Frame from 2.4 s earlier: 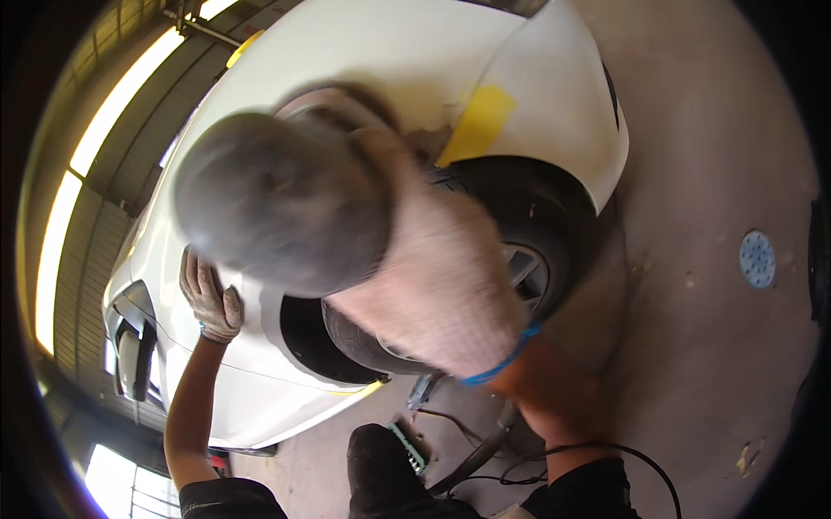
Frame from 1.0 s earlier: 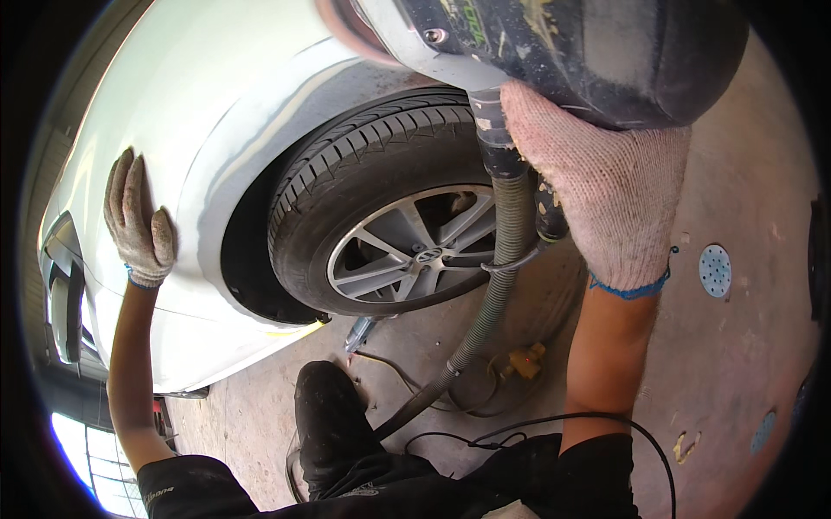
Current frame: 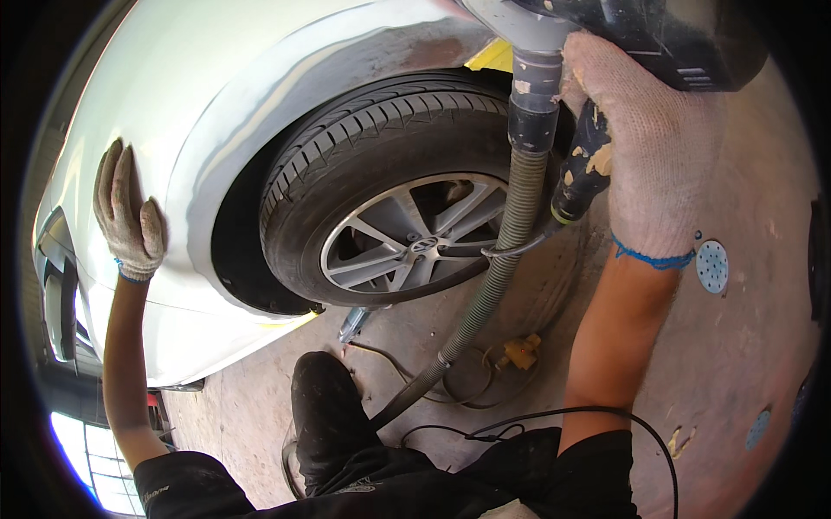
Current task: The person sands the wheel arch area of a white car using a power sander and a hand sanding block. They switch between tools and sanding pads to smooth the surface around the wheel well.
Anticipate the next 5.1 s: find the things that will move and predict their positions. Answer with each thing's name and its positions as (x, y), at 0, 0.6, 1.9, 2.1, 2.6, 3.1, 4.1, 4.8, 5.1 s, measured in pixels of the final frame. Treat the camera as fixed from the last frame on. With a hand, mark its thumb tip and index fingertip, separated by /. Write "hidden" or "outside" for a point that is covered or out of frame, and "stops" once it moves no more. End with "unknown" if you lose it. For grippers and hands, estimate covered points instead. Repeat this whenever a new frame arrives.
dark grey orbital power sander: (623, 29) (608, 21) (615, 22) (577, 27) (589, 33) (617, 30) (545, 37) (597, 86) (619, 85)
right hand: (575, 25)/(580, 26) (533, 40)/(528, 57) (563, 36)/(555, 24) (523, 52)/(519, 33) (547, 33)/outside (564, 28)/(569, 25) (480, 50)/(495, 28) (537, 107)/(545, 102) (540, 103)/(554, 94)

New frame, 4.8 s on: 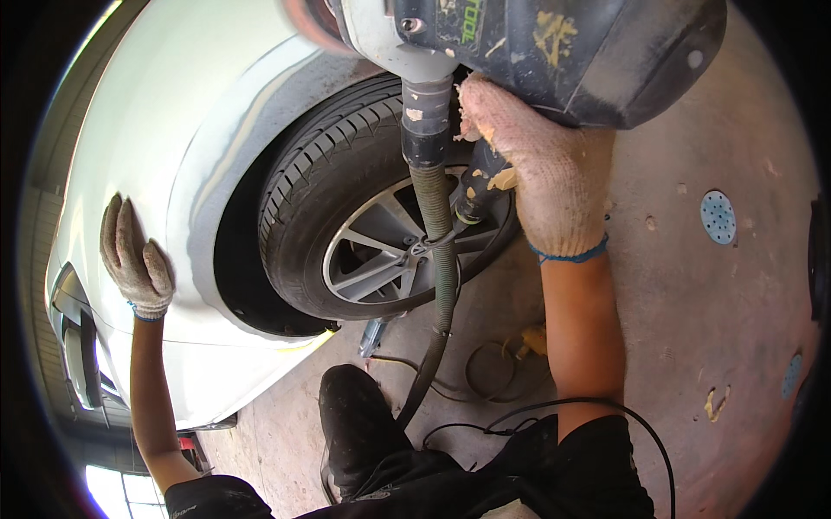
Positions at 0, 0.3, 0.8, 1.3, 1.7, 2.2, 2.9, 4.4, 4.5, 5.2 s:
dark grey orbital power sander: (526, 49) (544, 41) outside outside outside outside outside outside outside (186, 192)
left hand: (138, 241)/(120, 201) (139, 242)/(122, 201) (130, 240)/(101, 203) unknown
right hand: (469, 87)/(478, 80) (465, 81)/(479, 69) (277, 92)/(447, 8) (272, 85)/outside (291, 89)/(421, 19) (282, 94)/(411, 16) (224, 157)/(329, 24) (328, 85)/(422, 22) (322, 88)/(418, 22) (221, 277)/(253, 153)

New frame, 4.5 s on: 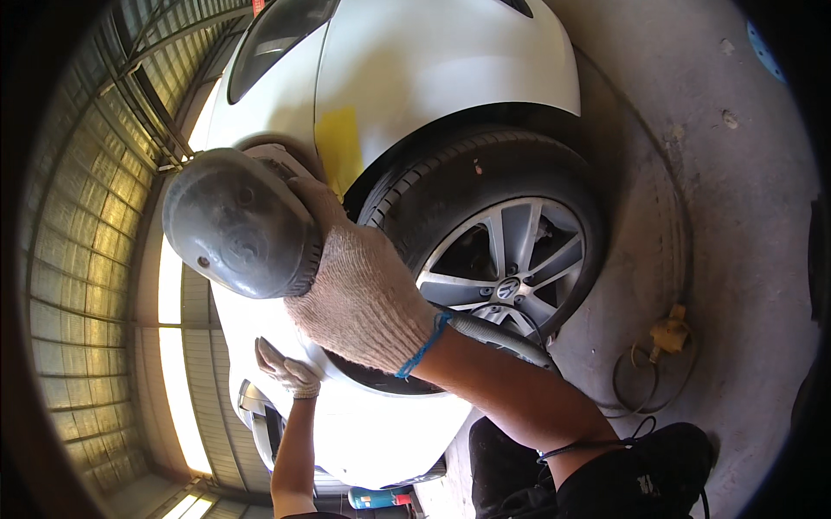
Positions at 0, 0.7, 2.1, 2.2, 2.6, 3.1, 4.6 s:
dark grey orbital power sander: (247, 218) (282, 335) (333, 280) (339, 272) (379, 250) (458, 204) (416, 387)
left hand: (286, 362)/(257, 341) (292, 360)/(264, 344) (314, 333)/(269, 318) (318, 323)/(271, 309) (348, 235)/(307, 188) (353, 326)/(314, 306) (508, 423)/(514, 409)
right hand: (287, 278)/(303, 202) (324, 370)/(303, 304) (359, 333)/(368, 259) (364, 324)/(374, 251) (406, 308)/(417, 227) (458, 273)/(483, 188) (451, 401)/(416, 391)

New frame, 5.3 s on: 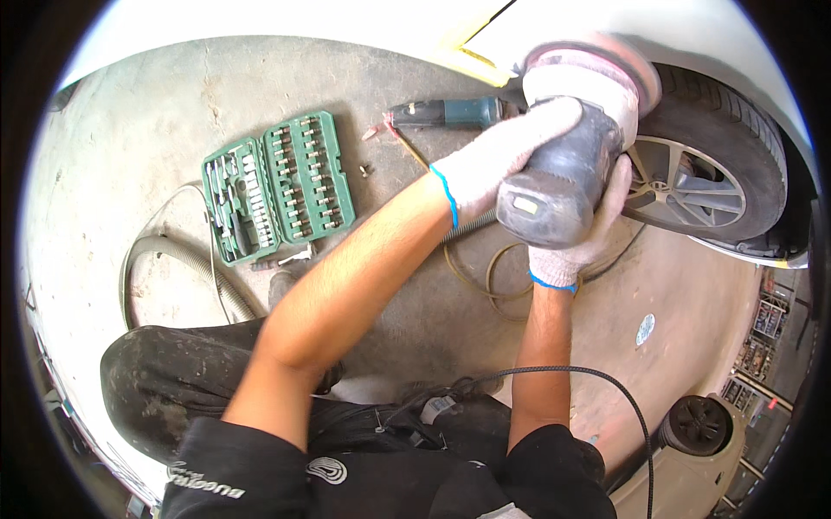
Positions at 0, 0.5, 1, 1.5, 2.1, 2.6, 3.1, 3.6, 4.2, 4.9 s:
dark grey orbital power sander: (574, 149) (542, 142) (533, 139) (520, 137) (519, 141) (510, 146) (499, 143) (505, 137) (517, 146) (507, 143)
left hand: (564, 90)/(586, 114) (526, 74)/(561, 119) (533, 61)/(567, 113) (521, 59)/(547, 101) (512, 66)/(552, 109) (496, 76)/(538, 117) (482, 71)/(531, 110) (487, 89)/(526, 108) (509, 113)/(534, 113) (500, 102)/(529, 115)
right hand: (530, 178)/(621, 160) (496, 186)/(599, 148) (489, 184)/(603, 151) (468, 186)/(584, 148) (473, 184)/(578, 147) (472, 184)/(563, 145) (469, 191)/(558, 140) (475, 177)/(560, 132) (481, 181)/(567, 150) (480, 178)/(564, 145)

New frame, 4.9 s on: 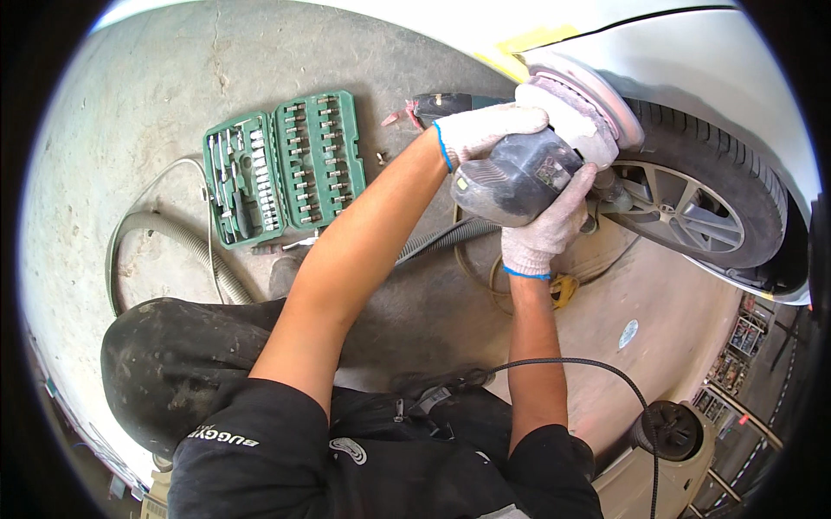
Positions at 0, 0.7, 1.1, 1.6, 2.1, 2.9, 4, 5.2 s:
dark grey orbital power sander: (539, 153) (543, 153) (524, 142) (532, 144) (546, 139) (551, 143) (746, 233) (659, 150)
left hand: (543, 113)/(561, 127) (546, 98)/(574, 135) (527, 84)/(558, 114) (528, 74)/(553, 102) (549, 66)/(557, 97) (554, 68)/(575, 107) (749, 212)/(711, 160) (666, 136)/(637, 134)
right hand: (504, 181)/(596, 166) (501, 190)/(598, 170) (491, 183)/(583, 152) (496, 172)/(594, 143) (528, 177)/(611, 149) (521, 185)/(607, 155) (706, 259)/(722, 238) (594, 161)/(623, 158)

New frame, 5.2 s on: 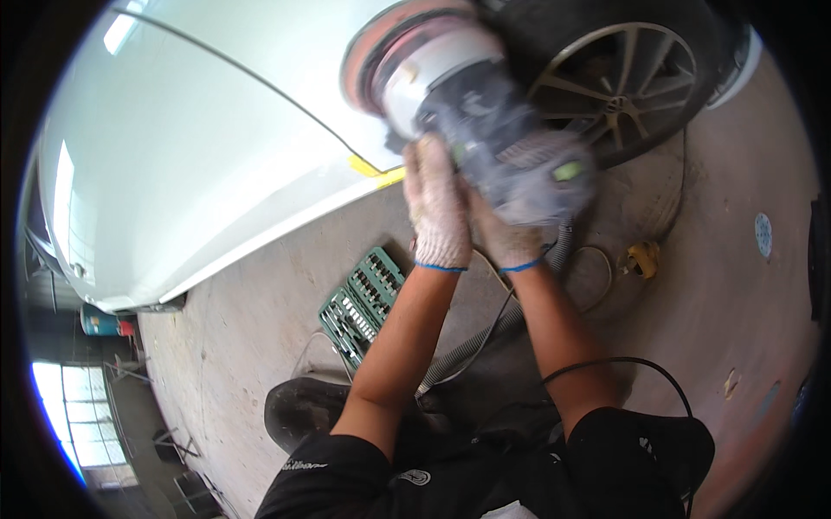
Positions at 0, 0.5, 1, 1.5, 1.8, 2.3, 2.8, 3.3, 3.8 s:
dark grey orbital power sander: (474, 114) (506, 167) (491, 198) (501, 219) (515, 210) (509, 208) (528, 218) (541, 219) (542, 225)
blue perforated sanding disc: hidden hidden hidden hidden (423, 208) (437, 207) (484, 215) (503, 210) (495, 213)
left hand: (429, 126)/(446, 134) (468, 219)/(465, 220) (453, 186)/(428, 130) (411, 165)/(413, 159) (414, 165)/(426, 161) (413, 157)/(428, 165) (456, 174)/(448, 197) (484, 176)/(482, 186) (477, 199)/(477, 202)
right hand: (458, 178)/(474, 150) (498, 222)/(497, 201) (508, 261)/(500, 222) (517, 272)/(507, 235) (530, 267)/(516, 234) (530, 255)/(514, 247) (537, 248)/(530, 253) (549, 254)/(542, 258) (551, 256)/(540, 257)

